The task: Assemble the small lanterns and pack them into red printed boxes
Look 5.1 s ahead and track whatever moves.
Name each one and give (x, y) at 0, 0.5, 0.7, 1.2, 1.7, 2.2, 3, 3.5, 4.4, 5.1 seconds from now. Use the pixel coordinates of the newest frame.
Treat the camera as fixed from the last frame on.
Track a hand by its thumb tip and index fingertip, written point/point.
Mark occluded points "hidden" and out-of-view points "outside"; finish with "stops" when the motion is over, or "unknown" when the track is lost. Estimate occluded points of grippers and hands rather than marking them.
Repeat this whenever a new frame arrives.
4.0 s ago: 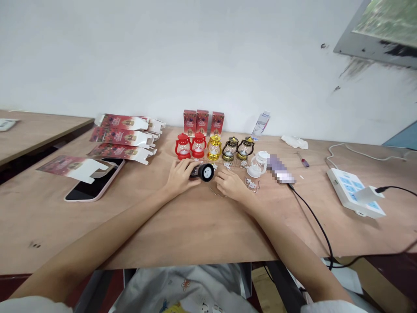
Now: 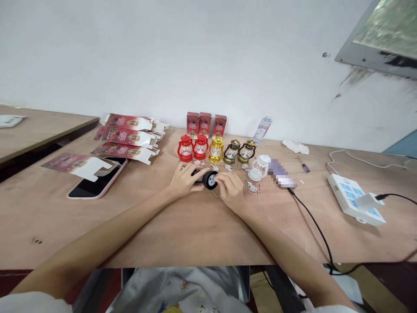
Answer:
black mini lantern: (208, 179) (207, 179) (207, 179) (206, 181) (189, 162) (190, 164) (192, 165) (192, 167) (197, 170) (197, 170)
thin wire handle: (219, 194) (219, 194) (219, 194) (219, 194) hidden hidden (210, 190) (208, 181) (211, 177) (210, 178)
left hand: (204, 182)/(209, 169) (205, 182)/(208, 169) (205, 183)/(209, 170) (205, 185)/(208, 172) (194, 165)/(188, 155) (187, 160)/(189, 155) (187, 161)/(191, 158) (187, 162)/(193, 159) (196, 165)/(198, 161) (196, 165)/(200, 162)
right hand: (220, 180)/(214, 181) (216, 178)/(215, 177) (213, 181)/(214, 174) (212, 183)/(213, 176) (210, 189)/(212, 187) (206, 190)/(202, 193) (207, 188)/(204, 192) (207, 183)/(208, 187) (212, 177)/(214, 177) (212, 178)/(214, 179)

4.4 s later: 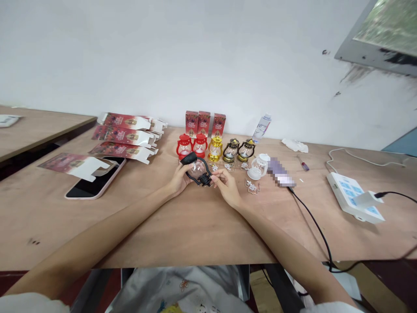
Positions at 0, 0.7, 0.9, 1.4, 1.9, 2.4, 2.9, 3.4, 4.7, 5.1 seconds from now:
black mini lantern: (196, 170) (196, 170) (197, 169) (195, 169) (195, 170) (195, 169) (192, 164) (207, 170) (227, 176) (228, 176)
left hand: (195, 165)/(197, 161) (195, 165)/(199, 161) (195, 165)/(200, 161) (193, 164)/(199, 161) (192, 163)/(200, 162) (192, 164)/(199, 162) (189, 160)/(193, 157) (206, 180)/(201, 168) (168, 180)/(180, 160) (76, 171)/(88, 152)
right hand: (211, 176)/(213, 176) (211, 177)/(213, 178) (211, 177)/(213, 177) (211, 176)/(213, 179) (211, 178)/(212, 182) (213, 175)/(210, 174) (212, 174)/(212, 177) (222, 173)/(218, 173) (224, 174)/(233, 162) (210, 192)/(218, 178)

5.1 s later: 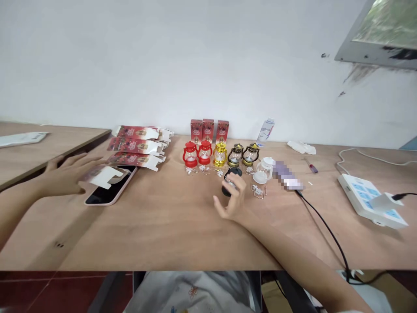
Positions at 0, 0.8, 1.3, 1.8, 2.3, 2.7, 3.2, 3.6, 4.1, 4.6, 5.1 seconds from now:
red printed box: (96, 175) (198, 177) (194, 180) (195, 179) (190, 182) (187, 183) (186, 189) stops
left hand: (95, 179)/(105, 162) (201, 186)/(201, 173) (198, 189)/(206, 181) (197, 188)/(207, 185) (200, 193)/(202, 181) (201, 196)/(203, 189) (201, 201)/(203, 198) (203, 203)/(204, 199) (203, 205)/(207, 198) (205, 209)/(208, 199) (206, 208)/(208, 199)
right hand: (216, 197)/(224, 182) (208, 198)/(213, 175) (213, 196)/(207, 188) (216, 193)/(211, 178) (212, 195)/(213, 174) (219, 191)/(212, 178) (211, 198)/(206, 185) (206, 204)/(209, 187) (209, 202)/(211, 196) stops

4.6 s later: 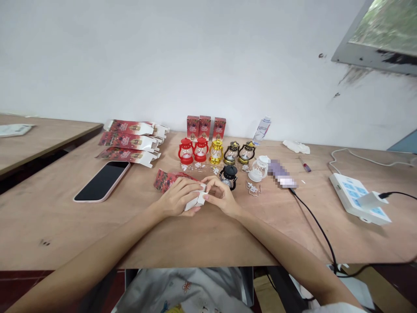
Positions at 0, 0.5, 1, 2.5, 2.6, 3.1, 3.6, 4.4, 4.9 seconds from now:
black mini lantern: (229, 177) (229, 177) (229, 177) (222, 178) (220, 177) (200, 146) (190, 162) (202, 178) hidden
red printed box: (182, 188) (181, 188) (183, 189) (187, 176) (187, 174) (191, 175) (191, 177) (198, 180) (194, 184)
left hand: (200, 206)/(202, 197) (200, 206)/(203, 197) (201, 211)/(205, 202) (192, 180)/(182, 154) (194, 181)/(180, 154) (195, 182)/(176, 159) (196, 185)/(180, 157) (197, 193)/(197, 172) (197, 189)/(195, 169)
right hand: (204, 197)/(208, 194) (201, 198)/(206, 194) (200, 202)/(205, 182) (218, 179)/(224, 160) (216, 178)/(227, 158) (196, 145)/(212, 126) (189, 169)/(188, 158) (205, 148)/(202, 135) (194, 164)/(187, 154)

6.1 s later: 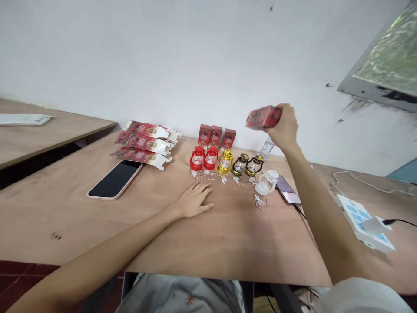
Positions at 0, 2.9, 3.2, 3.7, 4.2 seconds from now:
red printed box: (263, 117) (208, 135) stops
white mini lantern: (267, 183) (228, 195) (216, 207) (205, 183) (199, 179)
wire handle with small white parts: (260, 202) (260, 202) (260, 202) (259, 199) (216, 190)
left hand: (213, 205)/(214, 190) (207, 173)/(206, 168) (219, 210)/(222, 195) (214, 195)/(206, 179) (210, 188)/(201, 174)
right hand: (261, 125)/(272, 111) (228, 184)/(224, 183) (219, 190)/(213, 192) (255, 205)/(255, 190) (211, 202)/(209, 187)

